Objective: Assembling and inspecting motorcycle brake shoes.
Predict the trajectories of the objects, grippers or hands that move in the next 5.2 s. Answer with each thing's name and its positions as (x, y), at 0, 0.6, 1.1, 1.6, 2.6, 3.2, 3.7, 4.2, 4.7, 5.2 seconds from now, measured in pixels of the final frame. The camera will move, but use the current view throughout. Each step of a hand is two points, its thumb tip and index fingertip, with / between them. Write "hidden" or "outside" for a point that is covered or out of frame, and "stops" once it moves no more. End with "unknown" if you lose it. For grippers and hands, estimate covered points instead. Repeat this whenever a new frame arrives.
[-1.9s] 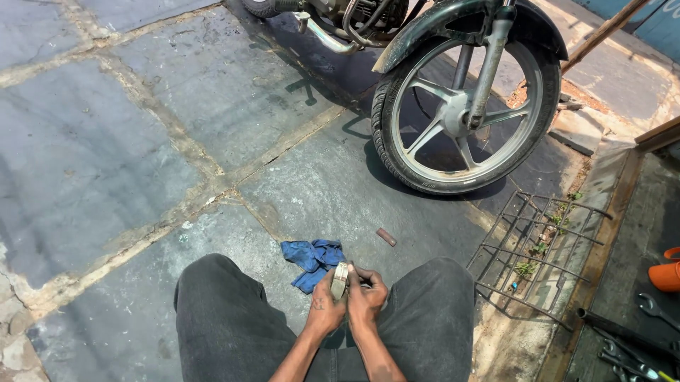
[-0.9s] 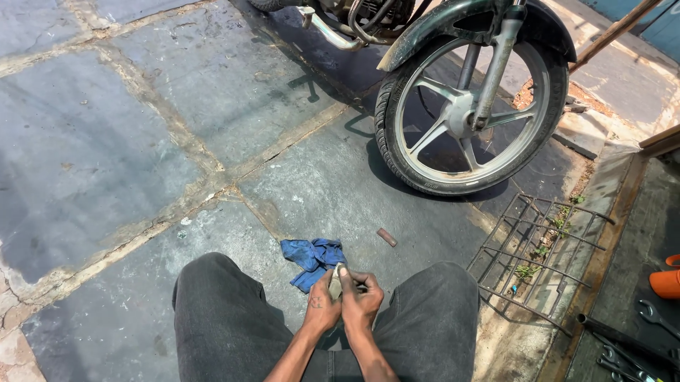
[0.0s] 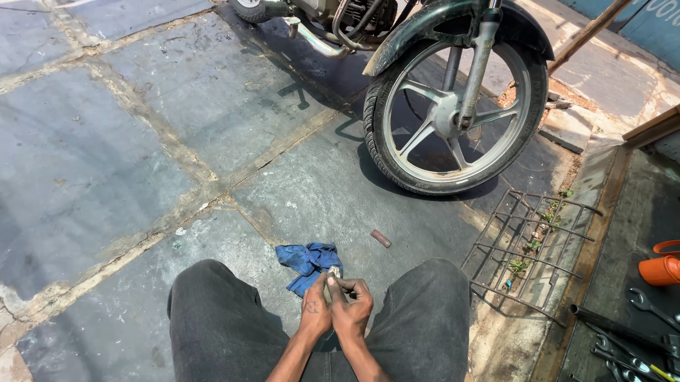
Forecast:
curved metal brake shoe: (330, 282) (325, 280) (323, 277) (314, 278) (314, 281) (315, 277) (318, 277) (320, 280) (322, 293) (318, 273)
small dark piece of sandpaper: (334, 277) (358, 271) (341, 271) (314, 287) (318, 273) hidden hidden hidden hidden hidden
left hand: (334, 286)/(326, 271) (343, 288)/(333, 276) (315, 265)/(324, 265) (304, 270)/(315, 271) (310, 271)/(323, 276) (310, 270)/(323, 276) (310, 271)/(323, 275) (318, 275)/(327, 277) (323, 281)/(332, 281) (313, 272)/(322, 274)
right hand: (331, 277)/(336, 280) (359, 265)/(358, 270) (344, 272)/(345, 273) (313, 291)/(320, 290) (318, 283)/(323, 283) (320, 282)/(326, 281) (321, 287)/(327, 287) (320, 284)/(325, 283) (324, 278)/(327, 280) (316, 286)/(322, 285)

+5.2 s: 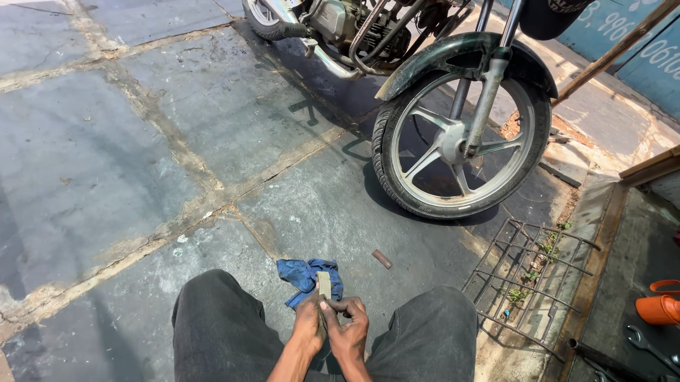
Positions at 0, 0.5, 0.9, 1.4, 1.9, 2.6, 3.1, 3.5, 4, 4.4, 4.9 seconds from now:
curved metal brake shoe: (324, 289) (327, 291) (331, 302) (332, 283) (332, 284) (338, 295) (340, 298) (337, 298) (335, 299) (336, 287) (342, 287)
left hand: (319, 287)/(328, 289) (326, 289)/(337, 294) (330, 293)/(340, 299) (327, 284)/(337, 292) (328, 285)/(340, 300) (335, 291)/(343, 305) (338, 292)/(347, 306) (336, 293)/(346, 301) (334, 296)/(343, 302) (330, 290)/(343, 298) (338, 293)/(349, 297)
right hand: (323, 302)/(329, 301) (330, 292)/(335, 293) (334, 290)/(339, 293) (333, 297)/(339, 295) (335, 292)/(342, 294) (346, 289)/(350, 292) (349, 288)/(353, 288) (342, 286)/(346, 287) (341, 292)/(346, 295) (336, 295)/(342, 298) (344, 291)/(350, 291)

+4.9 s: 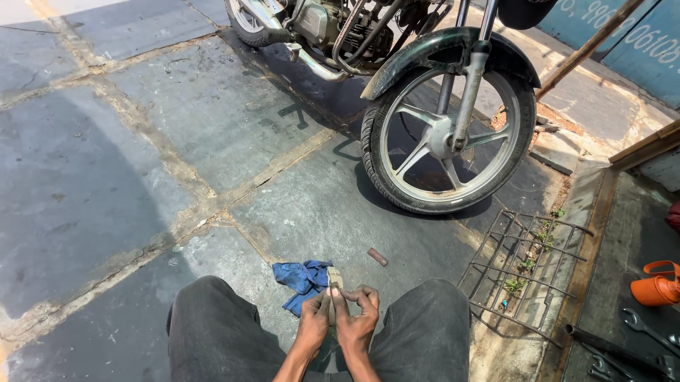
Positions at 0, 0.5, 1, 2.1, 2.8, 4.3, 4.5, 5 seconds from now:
curved metal brake shoe: (334, 286) (340, 301) (333, 301) (307, 292) (293, 291) (309, 290) stops
small dark piece of sandpaper: hidden (344, 273) (340, 279) (324, 292) (311, 300) (321, 284) (318, 296) (320, 294)
left hand: (330, 293)/(341, 296) (338, 295)/(343, 295) (332, 294)/(344, 300) (308, 286)/(307, 285) (288, 284)/(296, 296) (311, 285)/(316, 299) (307, 284)/(314, 293) (304, 281)/(311, 287)
right hand: (335, 290)/(341, 290) (346, 279)/(349, 284) (341, 284)/(346, 288) (325, 296)/(327, 290) (312, 305)/(317, 302) (322, 291)/(327, 292) (321, 297)/(325, 298) (323, 297)/(326, 296)

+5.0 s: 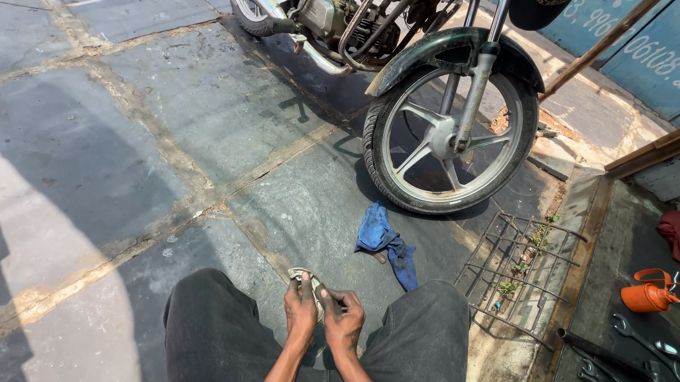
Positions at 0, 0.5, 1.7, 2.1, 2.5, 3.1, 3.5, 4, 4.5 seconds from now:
curved metal brake shoe: (311, 285) (320, 294) (324, 301) (325, 302) (326, 305) (326, 303) (327, 308) (325, 304) (321, 300)
small dark piece of sandpaper: (321, 289) (326, 280) (334, 282) (334, 280) (337, 279) (333, 280) (333, 278) (328, 274) (328, 285)
left hand: (305, 275)/(312, 281) (314, 276)/(319, 282) (315, 275)/(323, 282) (320, 277)/(323, 294) (322, 278)/(323, 287) (320, 275)/(326, 287) (320, 278)/(323, 301) (315, 275)/(326, 295) (309, 276)/(320, 295)
right hand: (324, 292)/(327, 291) (330, 285)/(332, 284) (335, 287)/(336, 287) (336, 285)/(337, 285) (337, 284)/(339, 284) (336, 286)/(338, 283) (335, 283)/(337, 281) (332, 283)/(335, 281) (332, 288)/(334, 286)

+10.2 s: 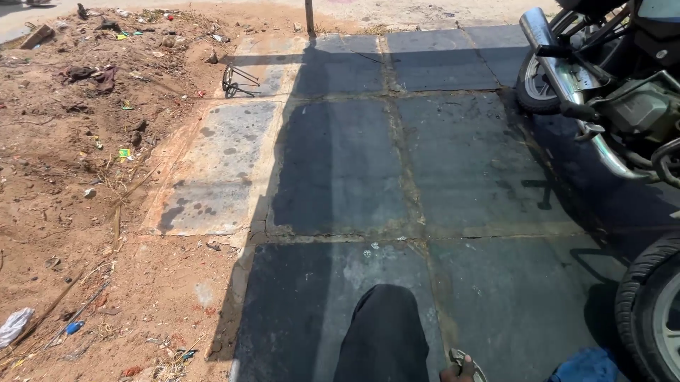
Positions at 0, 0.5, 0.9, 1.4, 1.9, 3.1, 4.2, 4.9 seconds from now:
curved metal brake shoe: hidden (466, 369) (476, 369) (479, 374) outside (485, 381) outside outside
small dark piece of sandpaper: hidden hidden (476, 381) outside outside outside outside outside

